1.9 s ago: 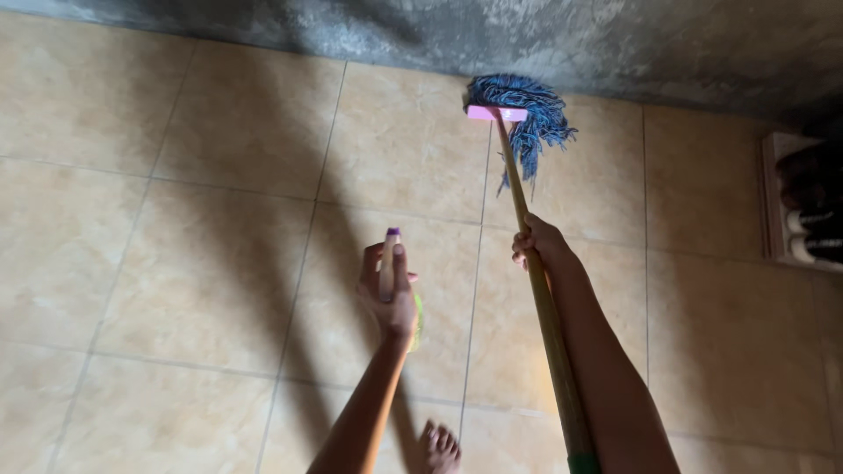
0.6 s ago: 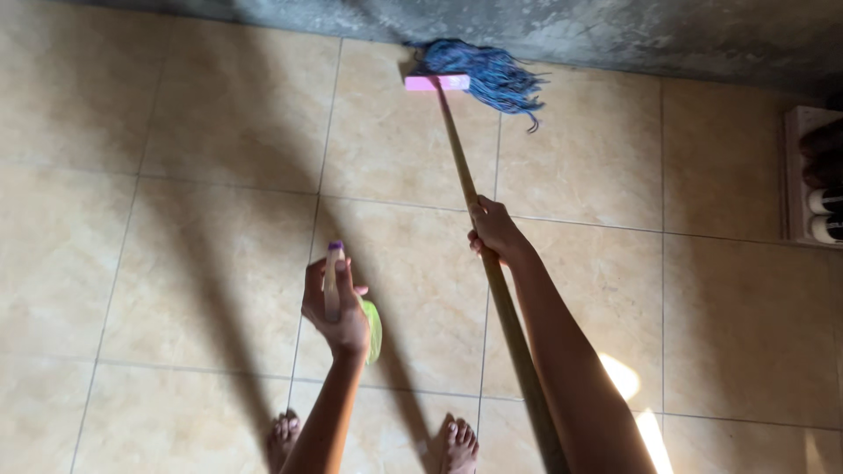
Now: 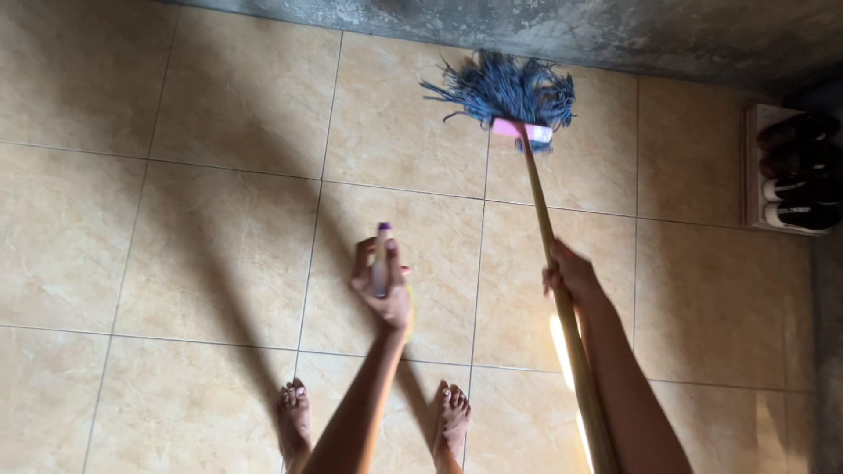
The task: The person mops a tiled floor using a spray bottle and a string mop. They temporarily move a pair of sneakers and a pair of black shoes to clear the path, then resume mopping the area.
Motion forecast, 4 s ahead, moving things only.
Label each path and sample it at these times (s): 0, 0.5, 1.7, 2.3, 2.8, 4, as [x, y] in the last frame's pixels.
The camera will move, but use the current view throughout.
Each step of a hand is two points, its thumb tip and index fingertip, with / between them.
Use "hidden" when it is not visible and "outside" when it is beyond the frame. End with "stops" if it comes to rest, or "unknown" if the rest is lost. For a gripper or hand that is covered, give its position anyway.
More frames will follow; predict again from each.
blue string mop with pink clamp and wooden handle: [522, 130] [525, 198] [491, 130] [483, 158] [431, 175] [402, 205]
green spray bottle with purple nozzle: [387, 276] [427, 233] [355, 244] [349, 262] [349, 252] [335, 233]
left hand: [392, 238]/[391, 233] [445, 200]/[436, 204] [364, 206]/[356, 232] [352, 208]/[355, 232] [353, 209]/[352, 215] [340, 184]/[346, 197]
right hand: [555, 246]/[548, 241] [547, 340]/[546, 328] [523, 229]/[516, 235] [527, 290]/[524, 282] [474, 307]/[476, 296] [454, 343]/[455, 331]

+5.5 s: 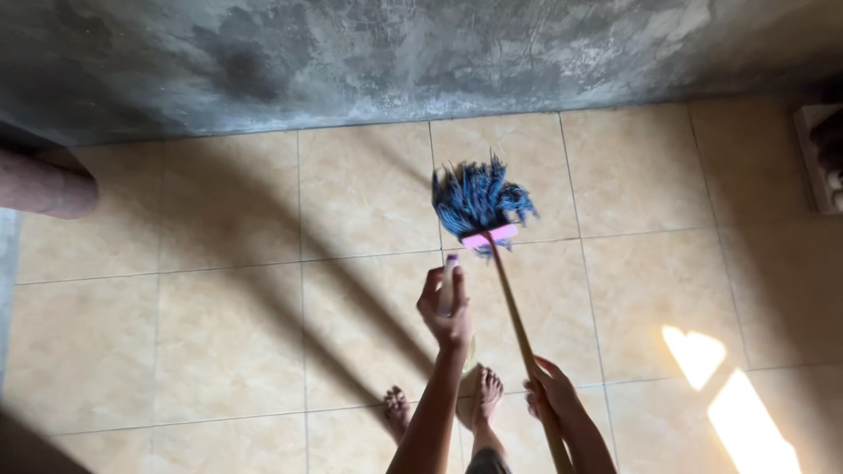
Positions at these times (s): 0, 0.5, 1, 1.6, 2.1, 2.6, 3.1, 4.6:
blue string mop with pink clamp and wooden handle: [489, 237] [517, 216] [557, 148] [524, 183] [526, 215] [569, 147] [582, 133] [595, 140]
green spray bottle with purple nozzle: [450, 302] [452, 299] [441, 268] [442, 246] [448, 242] [453, 236] [465, 207] [444, 231]
left hand: [458, 271]/[457, 275] [461, 264]/[461, 270] [449, 237]/[448, 244] [455, 216]/[454, 221] [463, 212]/[462, 221] [465, 212]/[465, 219] [477, 190]/[476, 196] [448, 207]/[451, 210]
right hand: [537, 369]/[534, 360] [538, 321]/[532, 316] [567, 225]/[566, 237] [527, 290]/[514, 314] [513, 328]/[511, 324] [572, 237]/[571, 232] [592, 223]/[592, 220] [599, 226]/[595, 219]

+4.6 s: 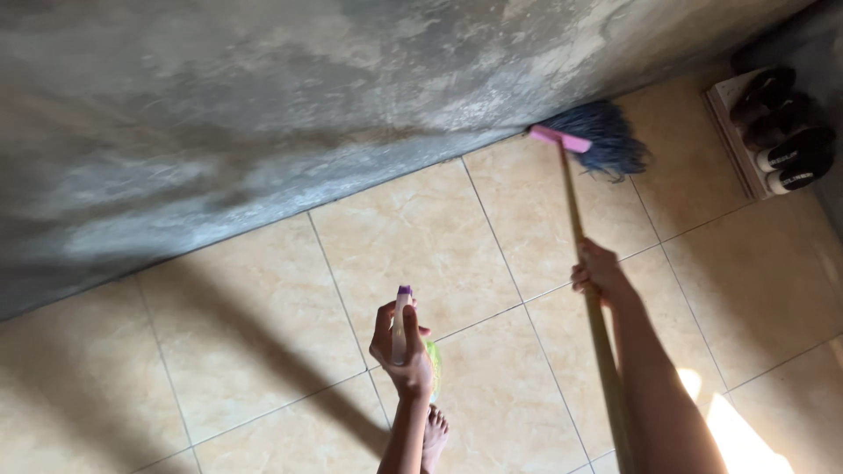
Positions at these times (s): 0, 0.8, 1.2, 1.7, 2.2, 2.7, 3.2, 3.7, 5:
blue string mop with pink clamp and wooden handle: [561, 141] [462, 257] [441, 207] [460, 200] [442, 324] [385, 259] [356, 297] [324, 338] [278, 383]
green spray bottle with purple nozzle: [410, 342] [335, 420] [356, 402] [393, 399] [389, 439] outside outside outside outside
left hand: [408, 307]/[411, 304] [330, 376]/[338, 371] [362, 378]/[362, 371] [393, 365]/[387, 365] [385, 392]/[381, 399] outside outside outside outside
right hand: [584, 249]/[576, 238] [513, 399]/[505, 397] [485, 311]/[481, 336] [523, 304]/[535, 336] outside/[564, 442] [472, 338]/[471, 358] [439, 412]/[442, 390] [413, 465]/[415, 437] outside

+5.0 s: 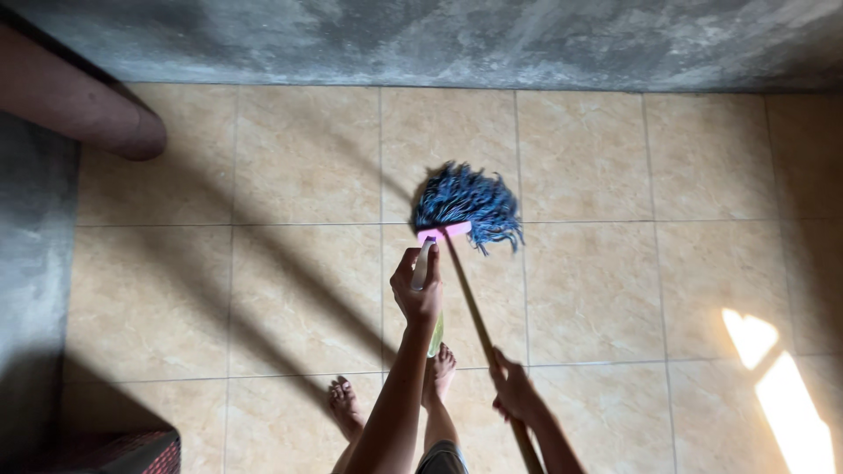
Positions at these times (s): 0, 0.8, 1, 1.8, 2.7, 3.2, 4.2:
blue string mop with pink clamp and wooden handle: [444, 232] [438, 134] [432, 176] [401, 133] [409, 202] [377, 138] [599, 100]
green spray bottle with purple nozzle: [425, 291] [357, 307] [360, 304] [333, 291] [330, 286] [357, 261] [467, 208]
left hand: [433, 245]/[431, 256] [344, 256]/[349, 257] [354, 258]/[359, 260] [332, 251]/[336, 257] [327, 235]/[334, 243] [352, 212]/[353, 219] [466, 169]/[461, 177]
right hand: [492, 368]/[496, 351] [467, 220]/[466, 217] [473, 279]/[474, 278] [441, 219]/[440, 222] [453, 302]/[452, 290] [416, 221]/[421, 211] [605, 186]/[604, 181]

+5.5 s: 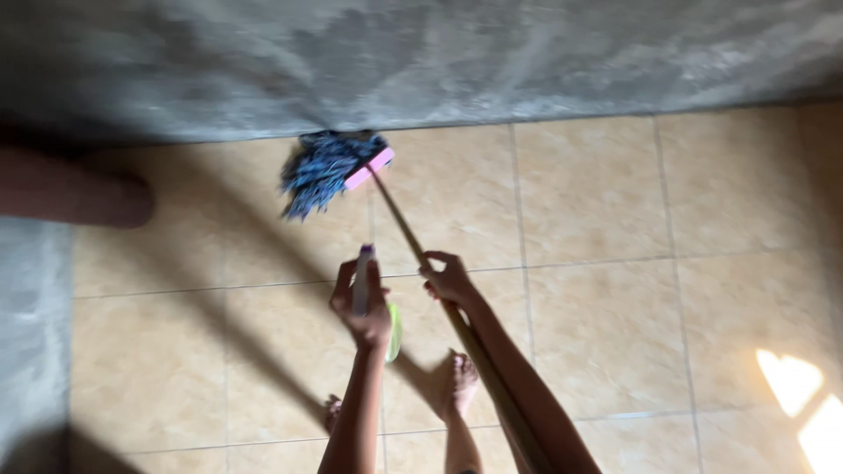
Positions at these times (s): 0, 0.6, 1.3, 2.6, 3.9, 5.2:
blue string mop with pink clamp and wooden handle: [370, 169] [659, 135] [696, 222] [426, 279] [380, 286] [333, 300]
green spray bottle with purple nozzle: [373, 302] [505, 254] [497, 293] [278, 398] [259, 443] [227, 451]
left hand: [371, 263]/[371, 259] [525, 231]/[518, 230] [510, 254]/[504, 256] [290, 374]/[283, 383] [244, 386]/[250, 403] [216, 401]/[221, 401]
right hand: [420, 270]/[421, 256] [669, 245]/[668, 233] [678, 311]/[683, 318] [465, 395]/[469, 375] [443, 413]/[444, 398] [408, 442]/[411, 425]

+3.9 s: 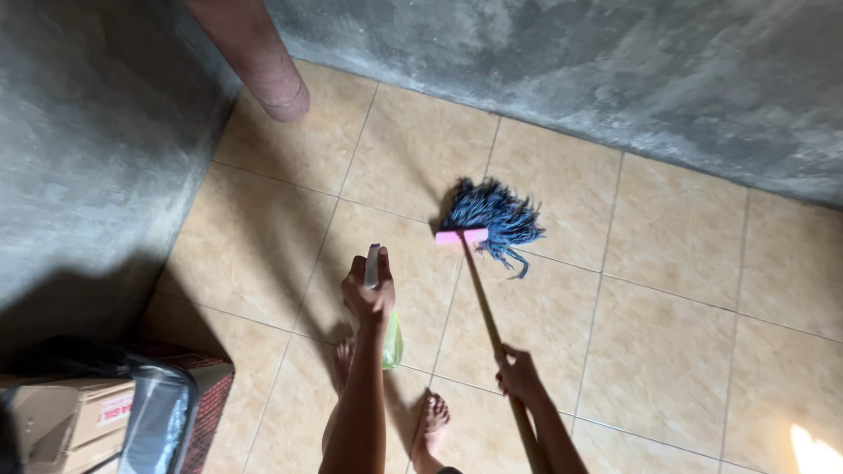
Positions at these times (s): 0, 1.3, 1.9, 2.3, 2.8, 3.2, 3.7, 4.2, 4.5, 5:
blue string mop with pink clamp and wooden handle: [462, 237] [424, 236] [433, 135] [435, 137] [399, 232] [392, 180] [402, 123] [368, 205] [358, 229] [351, 180]
green spray bottle with purple nozzle: [378, 300] [371, 283] [357, 246] [338, 244] [348, 292] [336, 268] [316, 248] [314, 282] [321, 281] [307, 254]
left hand: [382, 249]/[377, 268] [377, 239]/[374, 246] [366, 210]/[360, 215] [347, 208]/[339, 214] [349, 248]/[343, 253] [338, 230]/[333, 236] [323, 217]/[318, 222] [314, 244]/[309, 249] [315, 238]/[312, 242] [314, 220]/[305, 225]
right hand: [496, 354]/[495, 347] [467, 365]/[466, 358] [472, 217]/[468, 234] [462, 209]/[465, 219] [452, 328]/[449, 324] [439, 260]/[433, 265] [437, 190]/[438, 198] [417, 288]/[416, 307] [406, 314]/[411, 305] [409, 256]/[409, 251]

